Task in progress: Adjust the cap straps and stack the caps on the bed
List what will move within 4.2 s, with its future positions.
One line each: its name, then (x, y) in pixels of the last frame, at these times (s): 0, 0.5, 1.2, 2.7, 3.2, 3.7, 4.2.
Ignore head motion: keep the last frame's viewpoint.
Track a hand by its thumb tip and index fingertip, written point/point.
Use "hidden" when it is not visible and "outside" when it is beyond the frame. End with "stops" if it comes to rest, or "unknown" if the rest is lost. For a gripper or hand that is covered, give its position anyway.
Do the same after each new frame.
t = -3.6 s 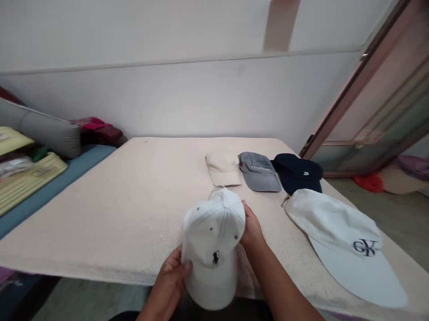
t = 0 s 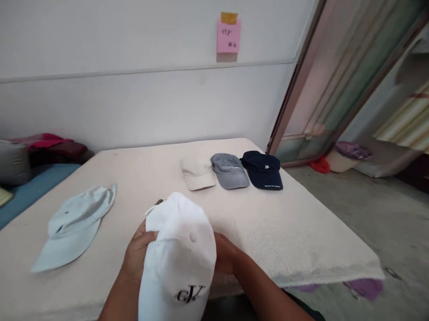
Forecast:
white CK cap: (178, 259) (188, 273) (199, 279) (183, 267) (189, 256) (184, 255) (188, 227)
left hand: (164, 231)/(162, 208) (176, 230)/(182, 231) (190, 229)/(193, 236) (158, 215)/(169, 220) (165, 220)/(175, 215) (161, 230)/(174, 223) (161, 221)/(175, 216)
right hand: (199, 236)/(195, 240) (192, 228)/(192, 228) (190, 228)/(189, 229) (201, 217)/(192, 231) (210, 205)/(202, 203) (210, 204)/(196, 211) (207, 209)/(202, 206)

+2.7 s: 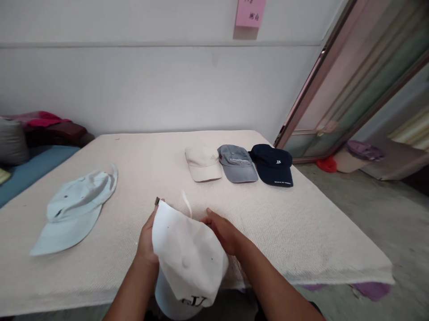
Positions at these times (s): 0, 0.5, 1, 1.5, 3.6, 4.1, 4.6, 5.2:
white CK cap: (188, 260) (195, 251) (190, 249) (194, 220) hidden (71, 206) stops
beige cap: (202, 163) (202, 163) (202, 163) (202, 163) (202, 163) (202, 163) (206, 179) (212, 210)
left hand: (164, 206)/(175, 212) (170, 212)/(181, 207) (166, 222)/(180, 215) (166, 212)/(181, 208) unknown
right hand: (208, 210)/(198, 224) (219, 199)/(210, 195) (219, 198)/(204, 204) (216, 203)/(210, 199) (197, 214)/(196, 216) (209, 210)/(209, 211) (223, 212)/(221, 209) (235, 197)/(227, 198)

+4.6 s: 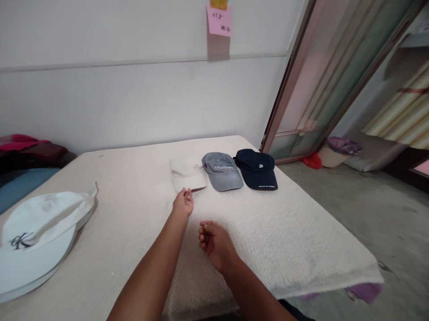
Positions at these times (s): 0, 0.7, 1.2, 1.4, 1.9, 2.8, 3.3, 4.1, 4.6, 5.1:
beige cap: (187, 191) (193, 227) (171, 263) (167, 271) (180, 286) (188, 286) (198, 302) (193, 298) (183, 284) (181, 279)
right hand: (204, 227)/(203, 224) (216, 209)/(209, 211) (203, 239)/(195, 232) (211, 244)/(197, 236) (200, 246)/(200, 247) (209, 216)/(208, 219) (190, 233)/(191, 239) (195, 232)/(198, 240) (202, 221)/(196, 238) (206, 221)/(200, 216)

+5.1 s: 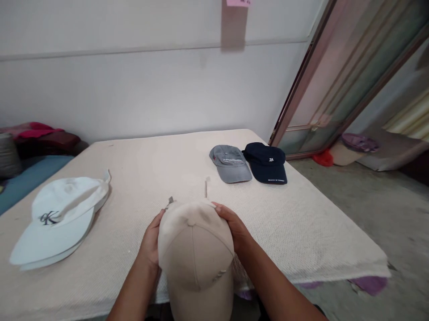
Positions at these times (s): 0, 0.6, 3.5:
beige cap: (196, 257) (198, 248) (78, 208)
gray denim cap: (231, 163) (231, 163) (228, 192)
left hand: (169, 211)/(181, 213) (175, 263)/(178, 254) (208, 219)/(203, 222)
right hand: (217, 208)/(210, 204) (226, 199)/(225, 195) (251, 199)/(250, 202)

